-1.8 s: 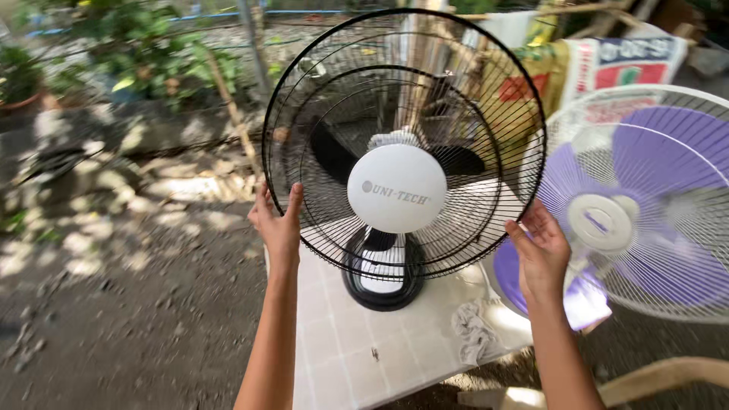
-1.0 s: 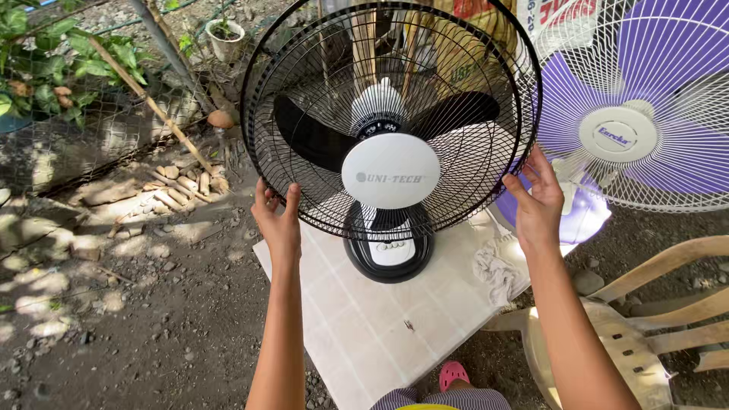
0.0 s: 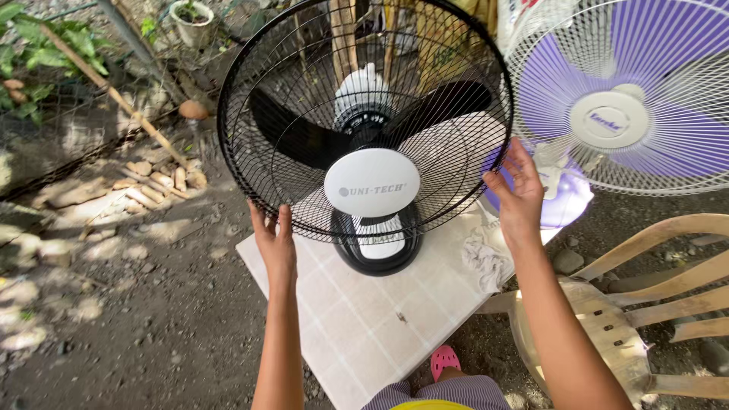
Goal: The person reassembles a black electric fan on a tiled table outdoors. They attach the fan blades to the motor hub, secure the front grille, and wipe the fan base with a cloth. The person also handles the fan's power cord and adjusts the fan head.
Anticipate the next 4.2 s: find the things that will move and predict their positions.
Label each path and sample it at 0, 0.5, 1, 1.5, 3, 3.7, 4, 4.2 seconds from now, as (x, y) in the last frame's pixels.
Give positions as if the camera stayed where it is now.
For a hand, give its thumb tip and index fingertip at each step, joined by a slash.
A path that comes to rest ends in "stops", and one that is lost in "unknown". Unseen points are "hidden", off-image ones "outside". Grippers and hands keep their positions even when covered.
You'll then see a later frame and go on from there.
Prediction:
black electric desk fan: (369, 157) (372, 153) (363, 155) (370, 159) (368, 154) (353, 156) (360, 153) (359, 154)
left hand: (286, 205)/(251, 196) (296, 207)/(251, 197) (293, 210)/(255, 199) (294, 211)/(254, 196) (296, 212)/(256, 212) (436, 221)/(446, 207) (441, 220)/(451, 207) (440, 220)/(453, 208)
right hand: (483, 177)/(510, 141) (506, 173)/(511, 146) (491, 183)/(509, 146) (496, 180)/(494, 173) (497, 183)/(492, 175) (484, 196)/(489, 181) (494, 196)/(493, 181) (498, 191)/(490, 183)

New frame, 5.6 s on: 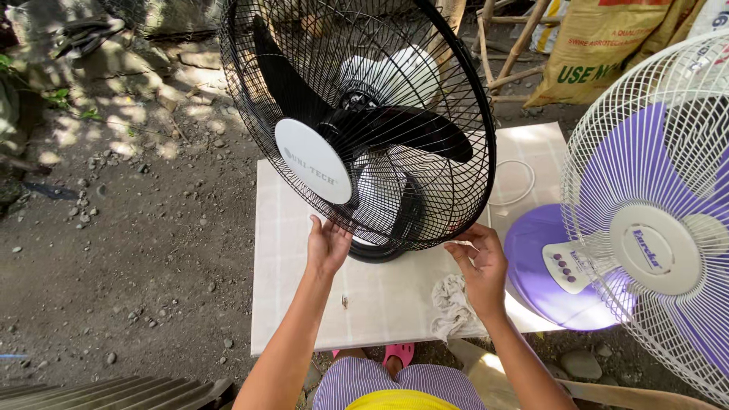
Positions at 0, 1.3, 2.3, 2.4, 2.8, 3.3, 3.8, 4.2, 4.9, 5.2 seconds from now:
black electric desk fan: (351, 134) (312, 119) (351, 121) (352, 126) (346, 131) (319, 127) (315, 130) (319, 129) (312, 117) (319, 120)
left hand: (312, 215)/(341, 208) (384, 32)/(392, 9) (420, 19)/(420, 12) (422, 16)/(421, 13) (430, 24)/(428, 20) outside (259, 28)/(267, 21) (280, 25)/(288, 19) (266, 15)/(275, 13) (249, 5)/(262, 5)
right hand: (450, 245)/(461, 228) (430, 74)/(432, 47) (456, 88)/(461, 45) (461, 85)/(459, 53) (467, 90)/(460, 65) (351, 22)/outside (262, 1)/outside outside outside outside

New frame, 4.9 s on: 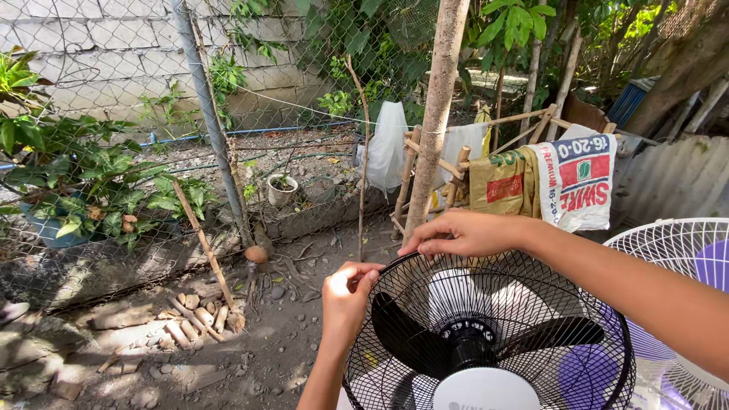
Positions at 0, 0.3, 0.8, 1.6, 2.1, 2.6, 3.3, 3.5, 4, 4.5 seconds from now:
black electric desk fan: (476, 355) (470, 354) (486, 370) (461, 360) stops
left hand: (374, 274)/(379, 269) (370, 272)/(374, 267) (459, 352)/(426, 314) outside outside outside outside outside outside outside
right hand: (421, 252)/(402, 255) (435, 240)/(408, 218) (516, 254)/(486, 275) outside outside outside outside outside outside (627, 398)/(604, 389)

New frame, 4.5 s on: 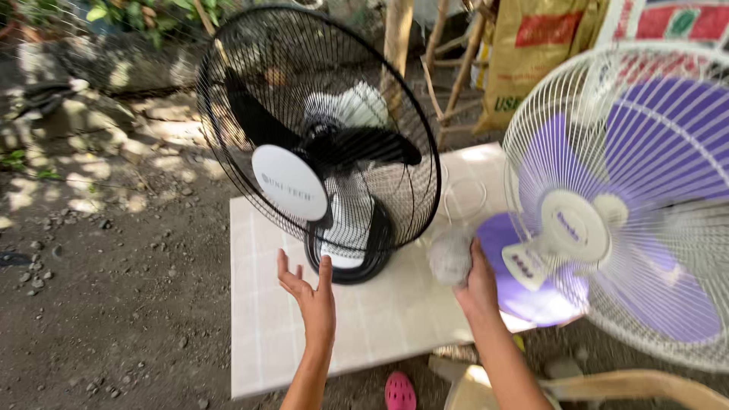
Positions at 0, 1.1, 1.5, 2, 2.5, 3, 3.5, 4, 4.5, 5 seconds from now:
black electric desk fan: (321, 159) (326, 154) (319, 182) (299, 184) (299, 184) (299, 184) (301, 190) (297, 185) (284, 192) (304, 180)
white cleaning cloth: (450, 255) (397, 258) (379, 260) (360, 288) (431, 302) (451, 257) (339, 162) (415, 186) (410, 273) (348, 292)
left hand: (327, 258)/(280, 250) (304, 202)/(270, 191) (214, 222)/(231, 214) (302, 306)/(308, 307) (424, 292)/(430, 283) (418, 259)/(431, 250) (359, 209)/(317, 217) (360, 204)/(322, 208) (329, 273)/(314, 262) (325, 286)/(306, 269)
right hand: (477, 244)/(465, 236) (369, 193)/(366, 192) (340, 228)/(349, 225) (341, 277)/(350, 256) (460, 281)/(422, 286) (451, 257)/(444, 244) (347, 168)/(341, 166) (406, 202)/(403, 199) (416, 283)/(412, 255) (356, 311)/(345, 293)

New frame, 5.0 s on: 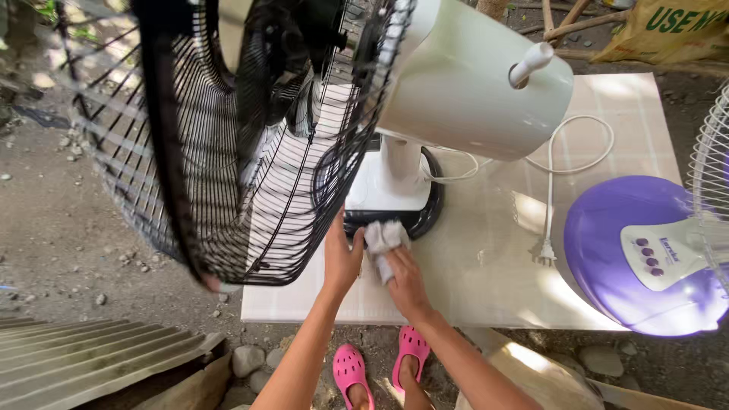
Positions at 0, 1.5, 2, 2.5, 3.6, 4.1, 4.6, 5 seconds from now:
black electric desk fan: (359, 85) (332, 70) (307, 75) (295, 86) (312, 87) (330, 105) (348, 107) (357, 103)
white cleaning cloth: (386, 243) (426, 210) (406, 235) (406, 254) (413, 211) (416, 305) (386, 212) (341, 220)
left hand: (361, 230)/(342, 205) (420, 209)/(385, 164) (422, 190)/(398, 169) (419, 190)/(396, 173) (418, 197)/(393, 180) (379, 251)/(370, 229) (403, 249)/(394, 217) (365, 232)/(344, 217)
right hand: (392, 267)/(383, 243) (429, 223)/(429, 202) (418, 188)/(421, 181) (411, 232)/(419, 217) (411, 219)/(423, 187) (432, 283)/(421, 270) (407, 194)/(434, 155) (380, 186)/(412, 154)

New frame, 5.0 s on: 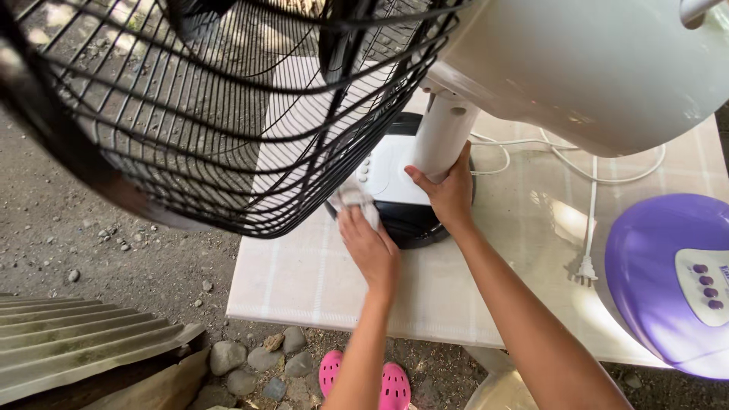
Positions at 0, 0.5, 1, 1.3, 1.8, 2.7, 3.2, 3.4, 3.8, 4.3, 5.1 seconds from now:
black electric desk fan: (393, 68) (410, 54) (481, 57) (493, 101) (507, 147) (520, 244) (533, 224) (529, 225) (531, 206) (529, 209) (397, 253)
white cleaning cloth: (355, 205) (349, 211) (331, 173) (321, 151) (344, 141) (382, 125) (429, 142) (494, 157) (429, 153) (485, 162) (533, 171)
left hand: (381, 222)/(359, 202) (361, 220)/(344, 201) (342, 175)/(348, 160) (333, 207)/(352, 188) (333, 182)/(346, 177) (353, 140)/(379, 137) (390, 146)/(415, 153) (450, 154)/(462, 162) (410, 154)/(421, 159) (440, 154)/(457, 161) (507, 168)/(519, 188)
right hand: (407, 169)/(448, 137) (407, 173)/(448, 143) (409, 183)/(453, 152) (387, 180)/(425, 159) (427, 183)/(457, 182) (416, 221)/(428, 232) (414, 189)/(422, 203) (413, 186)/(415, 198) (419, 174)/(431, 192) (424, 176)/(439, 192) (415, 195)/(418, 216)

